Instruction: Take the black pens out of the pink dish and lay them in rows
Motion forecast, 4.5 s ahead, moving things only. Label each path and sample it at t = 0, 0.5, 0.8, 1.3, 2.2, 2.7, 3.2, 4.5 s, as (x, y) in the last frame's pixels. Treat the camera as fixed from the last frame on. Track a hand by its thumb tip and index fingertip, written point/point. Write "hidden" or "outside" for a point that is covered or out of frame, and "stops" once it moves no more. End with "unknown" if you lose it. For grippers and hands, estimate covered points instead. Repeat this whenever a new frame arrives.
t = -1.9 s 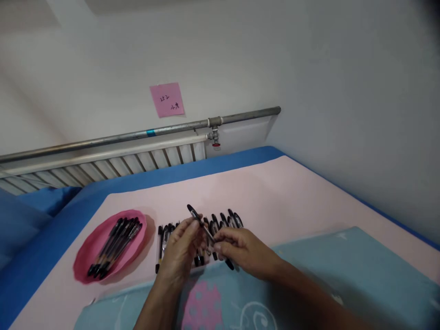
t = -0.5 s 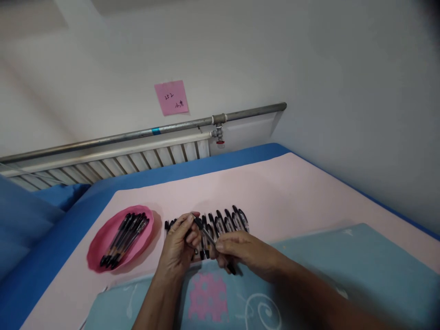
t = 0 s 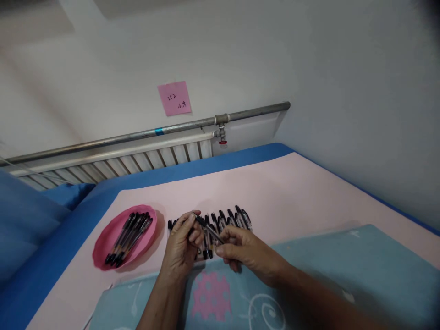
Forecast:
black pen: (217, 239) (218, 239) (218, 239) (217, 239) (256, 227) (256, 229) hidden (253, 224)
pen cap: (190, 233) (189, 232) (188, 232) (175, 233) (172, 235) (186, 241) (199, 246) (205, 252)
thin ink refill: hidden hidden hidden (192, 216) (191, 227) (212, 241) (225, 240) (259, 223)
left hand: (194, 214)/(197, 212) (193, 215)/(196, 212) (194, 214)/(197, 212) (182, 217)/(181, 213) (178, 215)/(180, 216) (196, 220)/(196, 220) (209, 223)/(208, 224) (215, 234)/(216, 227)
right hand: (217, 246)/(220, 249) (220, 237)/(220, 245) (219, 238)/(218, 246) (220, 241)/(222, 246) (257, 223)/(254, 224) (257, 223)/(253, 223) (245, 227)/(241, 232) (262, 224)/(257, 225)

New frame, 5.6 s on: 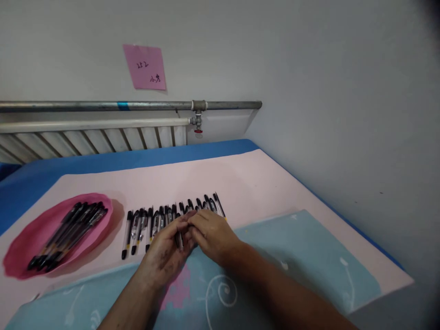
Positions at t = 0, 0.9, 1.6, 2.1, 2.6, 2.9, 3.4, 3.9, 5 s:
black pen: hidden hidden hidden hidden hidden (75, 211) (184, 220) (189, 235) (187, 231)
pen cap: (180, 240) (183, 234) (225, 200) (220, 208) (223, 205) stops
pen cap: hidden hidden hidden hidden hidden hidden (171, 198) (132, 220) (153, 226)
left hand: (190, 223)/(191, 212) (187, 219)/(190, 211) (164, 205)/(167, 199) (91, 204)/(92, 202) (85, 224)/(74, 226) (87, 215)/(83, 216) (175, 209)/(177, 204) (141, 205)/(141, 202) (161, 208)/(166, 205)
right hand: (192, 227)/(186, 229) (224, 209)/(218, 212) (229, 204)/(227, 203) (229, 202)/(225, 203) (226, 201)/(225, 203) (225, 199)/(223, 203) (191, 235)/(186, 239) (192, 238)/(193, 249) (188, 234)/(191, 238)

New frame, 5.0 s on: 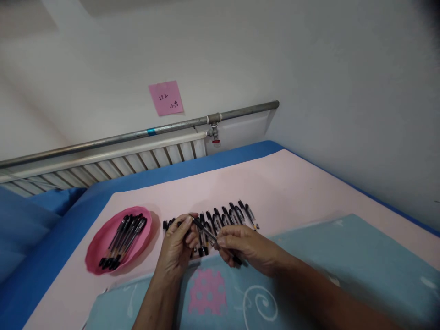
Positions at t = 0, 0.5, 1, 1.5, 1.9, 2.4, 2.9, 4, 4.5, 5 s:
black pen: (217, 239) (215, 241) (217, 242) (221, 241) (224, 248) (263, 219) (258, 219) (253, 216) stops
pen cap: (186, 235) (185, 235) (185, 235) (182, 237) (170, 230) (173, 231) (178, 234) (202, 242) stops
thin ink refill: hidden hidden hidden (198, 223) (188, 228) (194, 232) (201, 238) (231, 217) (254, 207) (260, 217)
left hand: (191, 218)/(194, 215) (190, 217)/(194, 214) (190, 216)/(192, 214) (187, 219)/(186, 214) (172, 215)/(170, 215) (175, 217)/(174, 218) (184, 219)/(181, 221) (210, 224)/(208, 220) (210, 226)/(209, 224) (211, 227)/(211, 225)
right hand: (218, 242)/(220, 246) (216, 240)/(214, 245) (216, 241)/(218, 245) (219, 239)/(222, 240) (222, 244)/(222, 248) (260, 212)/(256, 211) (257, 212)/(255, 212) (245, 225)/(240, 228) (262, 215)/(257, 213) (264, 216)/(258, 215)

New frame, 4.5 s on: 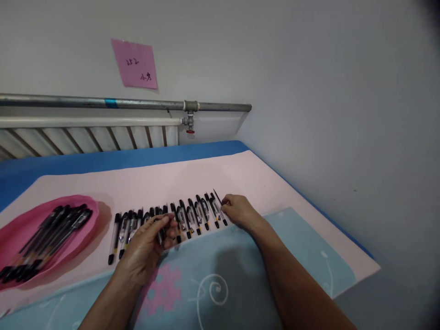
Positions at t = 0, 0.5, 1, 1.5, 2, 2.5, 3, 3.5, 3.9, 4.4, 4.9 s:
pen cap: (161, 237) (162, 237) (163, 237) (166, 236) (175, 239) (166, 238) (167, 238) (183, 233) (188, 220) (223, 202) (223, 204)
thin ink refill: (219, 199) (223, 208) hidden hidden hidden hidden hidden hidden hidden hidden hidden
left hand: (172, 218)/(173, 215) (173, 219)/(174, 216) (172, 220)/(174, 216) (172, 219)/(178, 214) (179, 220)/(185, 215) (174, 218)/(179, 216) (173, 219)/(179, 218) (182, 215)/(186, 212) (180, 214)/(187, 206) (153, 205)/(164, 201) (152, 205)/(165, 202)
right hand: (225, 206)/(221, 205) (227, 208)/(222, 207) (227, 210)/(222, 210) (217, 202)/(212, 204) (198, 219)/(192, 220) (231, 212)/(225, 215) (230, 214)/(226, 217) (189, 232)/(182, 229) (195, 223)/(190, 219) (225, 201)/(223, 203) (225, 202)/(223, 203)

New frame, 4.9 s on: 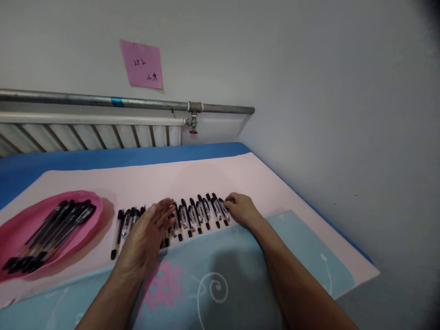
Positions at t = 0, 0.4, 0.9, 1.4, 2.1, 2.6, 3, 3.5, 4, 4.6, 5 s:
black pen: hidden hidden hidden hidden (169, 210) (182, 230) (189, 237) (186, 235) stops
pen cap: hidden hidden hidden hidden (164, 188) (169, 206) (119, 212) (158, 224) stops
right hand: (227, 202)/(224, 203) (226, 202)/(224, 203) (225, 200)/(224, 205) (225, 196)/(223, 200) (199, 216)/(194, 220) (188, 242)/(188, 245) (192, 246)/(191, 246) (189, 243)/(188, 243) (187, 238)/(188, 242) (186, 238)/(187, 246) (188, 239)/(190, 239)

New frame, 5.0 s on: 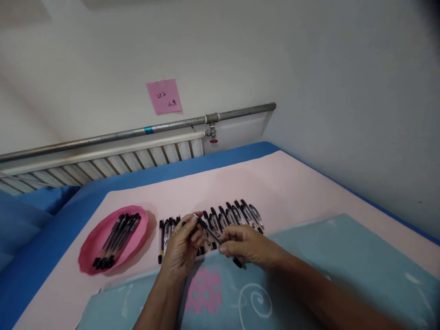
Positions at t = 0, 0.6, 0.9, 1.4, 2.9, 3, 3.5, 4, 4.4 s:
black pen: (219, 242) (218, 244) (217, 241) (222, 243) (262, 213) (262, 214) (261, 215) (260, 210) (260, 210)
pen cap: (190, 233) (190, 234) (188, 232) (183, 233) (168, 232) (169, 233) (171, 233) (202, 239) (202, 241)
thin ink refill: hidden hidden hidden (200, 225) (195, 231) (195, 231) (197, 233) (226, 235) (250, 202)
left hand: (196, 218)/(199, 213) (195, 217)/(199, 213) (190, 214)/(191, 212) (190, 218)/(188, 216) (175, 216)/(171, 219) (175, 217)/(172, 219) (179, 218)/(175, 219) (210, 221)/(204, 222) (211, 223)/(210, 220)
right hand: (221, 248)/(224, 249) (220, 246)/(220, 251) (220, 247)/(224, 248) (221, 244)/(223, 245) (264, 214)/(261, 214) (264, 214)/(261, 214) (265, 214)/(260, 215) (243, 240)/(236, 239) (262, 216)/(255, 217)

